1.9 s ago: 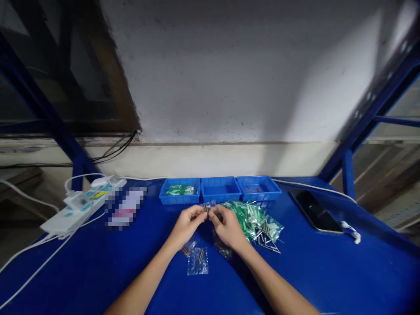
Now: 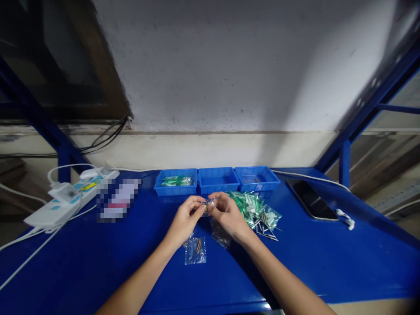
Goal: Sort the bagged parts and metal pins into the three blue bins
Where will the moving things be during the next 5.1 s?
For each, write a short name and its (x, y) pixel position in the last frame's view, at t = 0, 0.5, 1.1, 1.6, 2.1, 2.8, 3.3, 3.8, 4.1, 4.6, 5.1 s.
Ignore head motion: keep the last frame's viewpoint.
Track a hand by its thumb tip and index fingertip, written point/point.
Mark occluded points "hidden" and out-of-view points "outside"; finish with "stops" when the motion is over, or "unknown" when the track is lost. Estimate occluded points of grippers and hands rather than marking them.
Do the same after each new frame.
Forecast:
small clear bag of brass pins: (209, 205) (204, 204) (208, 197) (201, 202) (216, 180) stops
small clear bag of brass pins: (187, 241) (187, 241) (187, 241) (187, 241) (187, 241) (187, 241) (188, 232) (215, 198) (213, 202) stops
left hand: (206, 205)/(206, 202) (197, 195)/(203, 209) (204, 207)/(210, 206) (197, 200)/(195, 187) (196, 174)/(196, 172) (228, 184)/(228, 176) (184, 243)/(191, 225) (214, 195)/(210, 193) (212, 201)/(213, 199) (213, 204)/(210, 192) (211, 204)/(210, 204)
right hand: (207, 206)/(210, 198) (212, 204)/(209, 205) (211, 198)/(210, 203) (213, 207)/(202, 203) (232, 189)/(225, 189) (242, 183)/(237, 183) (222, 184)/(218, 183) (217, 196)/(215, 196) (216, 201)/(213, 205) (216, 200)/(216, 205) (217, 203)/(215, 204)

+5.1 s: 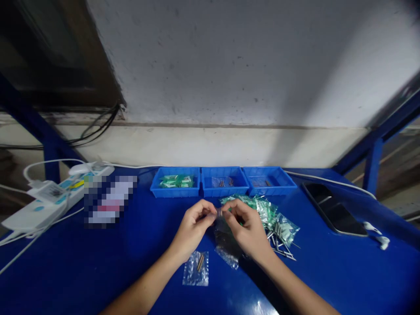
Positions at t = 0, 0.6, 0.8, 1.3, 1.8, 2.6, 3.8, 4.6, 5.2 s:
small clear bag of brass pins: (219, 214) (217, 204) (217, 205) (216, 203) (219, 209) (225, 180) hidden hidden hidden
small clear bag of metal pins: hidden hidden hidden hidden hidden (205, 221) (214, 207) (212, 204) (211, 213)
left hand: (217, 213)/(216, 213) (212, 204)/(210, 191) (199, 194)/(216, 202) (213, 205)/(208, 188) (213, 209)/(215, 215) (198, 215)/(205, 207) (206, 199)/(212, 211) (215, 208)/(215, 208) (205, 198)/(212, 202)
right hand: (224, 212)/(221, 213) (225, 209)/(230, 190) (226, 208)/(223, 208) (227, 214)/(218, 208) (223, 211)/(220, 203) (219, 208)/(213, 203) (223, 207)/(221, 210) (221, 202)/(223, 198) (224, 208)/(221, 214)

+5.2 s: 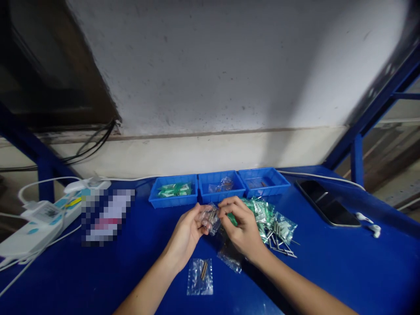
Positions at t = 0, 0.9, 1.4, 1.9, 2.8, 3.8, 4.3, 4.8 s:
small clear bag of metal pins: (211, 219) (210, 212) (210, 216) (214, 213) (222, 187) hidden hidden hidden
small clear bag of metal pins: hidden hidden hidden hidden (214, 227) (210, 209) (214, 213) (226, 189)
left hand: (203, 205)/(211, 208) (206, 217)/(212, 215) (206, 207)/(213, 213) (205, 212)/(207, 212) (216, 228)/(215, 216) (202, 207)/(208, 208) (207, 212)/(207, 205) (206, 219)/(213, 222)
right hand: (222, 212)/(220, 218) (217, 211)/(212, 212) (220, 216)/(211, 214) (214, 220)/(211, 209) (219, 210)/(217, 218) (222, 216)/(214, 215) (223, 210)/(220, 209) (227, 213)/(223, 201)

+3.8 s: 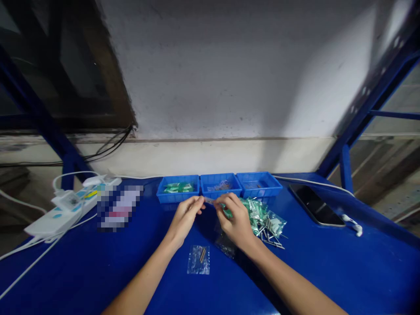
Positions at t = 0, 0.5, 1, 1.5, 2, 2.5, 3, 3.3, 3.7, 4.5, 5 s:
small clear bag of metal pins: (210, 201) (213, 205) (224, 186) hidden hidden hidden hidden hidden hidden hidden hidden
small clear bag of metal pins: hidden hidden hidden (215, 229) (214, 198) (216, 201) (306, 169) (230, 180) hidden hidden hidden
small green bag of parts: hidden hidden hidden hidden hidden hidden hidden (209, 211) (202, 208) stops
left hand: (203, 199)/(208, 202) (208, 204)/(207, 198) (206, 212)/(212, 214) (209, 210)/(211, 203) (209, 202)/(210, 206) (209, 210)/(219, 207) (219, 224)/(216, 209) (211, 217)/(209, 204) (200, 207)/(204, 208) (204, 207)/(206, 204) (198, 206)/(203, 198)
right hand: (220, 207)/(213, 206) (221, 202)/(218, 201) (225, 207)/(221, 197) (218, 238)/(216, 233) (220, 211)/(210, 208) (218, 200)/(215, 206) (300, 171)/(316, 166) (235, 185)/(232, 177) (209, 203)/(208, 199) (213, 213)/(203, 211) (209, 201)/(210, 192)

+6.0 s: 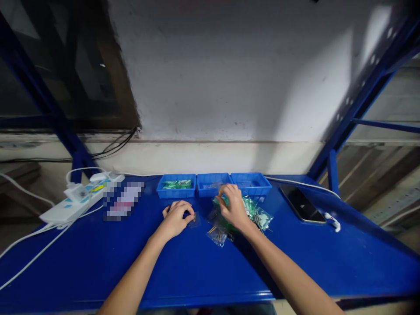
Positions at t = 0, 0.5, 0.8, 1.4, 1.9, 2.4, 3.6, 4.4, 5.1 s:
small clear bag of brass pins: (192, 219) (184, 208) (209, 193) (213, 197) (218, 187) (207, 180) hidden hidden hidden
small clear bag of metal pins: hidden hidden hidden hidden hidden (209, 211) (211, 190) (216, 183) hidden
small clear bag of metal pins: hidden hidden hidden hidden hidden hidden hidden (209, 212) (213, 196)
left hand: (193, 216)/(194, 217) (191, 209)/(191, 207) (209, 197)/(210, 203) (209, 194)/(211, 196) (216, 207)/(222, 194) (210, 213)/(210, 208) (208, 194)/(207, 192) (209, 212)/(210, 207) (209, 200)/(213, 201)
right hand: (221, 197)/(219, 197) (216, 197)/(214, 196) (215, 192)/(212, 200) (220, 202)/(212, 200) (222, 190)/(218, 188) (220, 188)/(218, 177) (221, 199)/(213, 194) (231, 187)/(224, 175) (215, 193)/(216, 190)

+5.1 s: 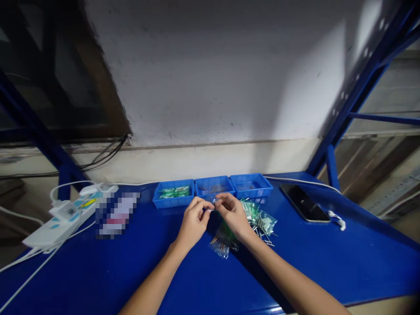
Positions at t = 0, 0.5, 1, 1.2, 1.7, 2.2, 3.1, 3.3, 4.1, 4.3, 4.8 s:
small clear bag of metal pins: (213, 204) (213, 204) (241, 183) (225, 178) (214, 186) hidden hidden hidden hidden hidden hidden
small green bag of parts: hidden hidden hidden hidden (216, 223) (204, 210) (207, 157) (206, 154) (195, 151) (203, 156) (197, 161)
left hand: (209, 209)/(213, 209) (206, 203)/(208, 204) (216, 213)/(218, 211) (226, 230)/(224, 221) (222, 231)/(220, 221) (201, 213)/(203, 204) (198, 159)/(211, 159) (197, 159)/(205, 159) (190, 157)/(184, 148) (193, 160)/(199, 160) (183, 155)/(196, 159)
right hand: (215, 201)/(215, 197) (221, 206)/(214, 200) (244, 191)/(244, 187) (234, 188)/(230, 179) (236, 191)/(233, 191) (234, 196)/(233, 200) (220, 159)/(216, 154) (217, 156)/(215, 154) (209, 158)/(205, 156) (212, 154)/(206, 160) (209, 161)/(200, 157)

